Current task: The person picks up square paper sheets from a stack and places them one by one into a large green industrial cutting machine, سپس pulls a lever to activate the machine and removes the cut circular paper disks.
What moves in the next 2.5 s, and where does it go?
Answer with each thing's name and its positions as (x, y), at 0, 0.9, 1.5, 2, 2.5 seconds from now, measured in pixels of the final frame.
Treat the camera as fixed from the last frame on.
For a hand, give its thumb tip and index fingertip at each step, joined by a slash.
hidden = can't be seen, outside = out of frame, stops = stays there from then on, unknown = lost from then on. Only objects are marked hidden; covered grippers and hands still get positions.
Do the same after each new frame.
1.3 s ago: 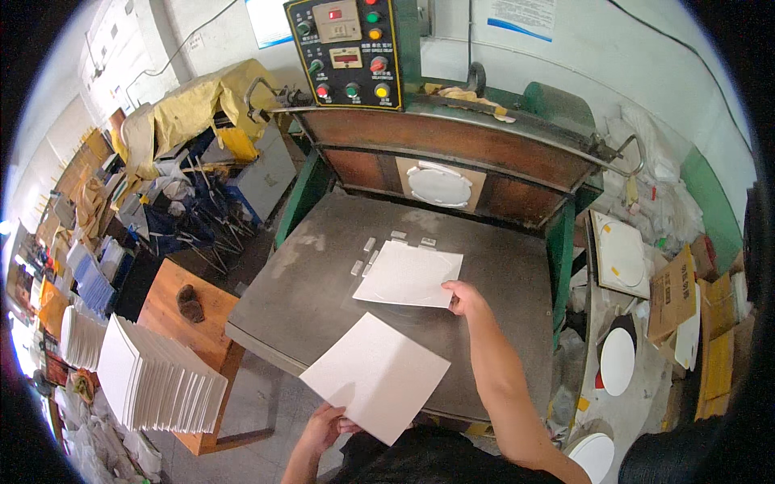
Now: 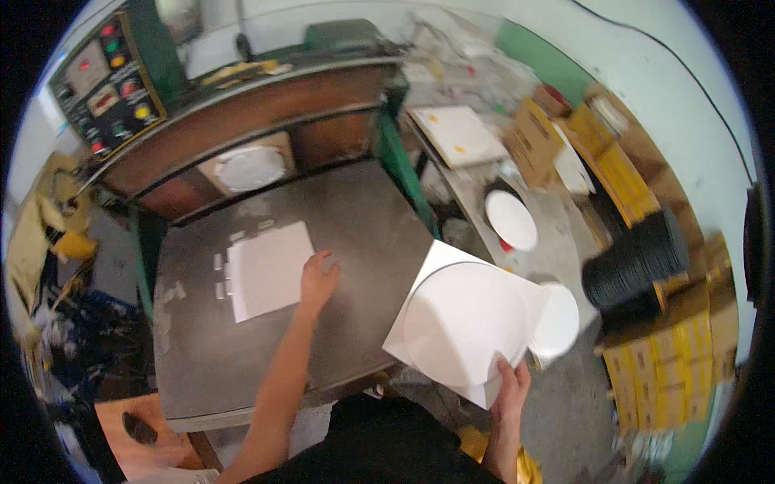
square white paper sheet: (271, 270) (346, 295) hidden hidden hidden
round white paper disk: (466, 323) (549, 321) (540, 315) hidden hidden
white paper sheet with circular cut: (466, 323) (571, 482) outside hidden hidden
left hand: (336, 265)/(329, 255) (524, 320)/(525, 317) (520, 314)/(514, 313) (291, 423)/(282, 416) unknown
right hand: (504, 363)/(505, 350) (553, 479)/(555, 479) (458, 468)/(452, 474) (475, 387)/(476, 386) (366, 403)/(369, 393)

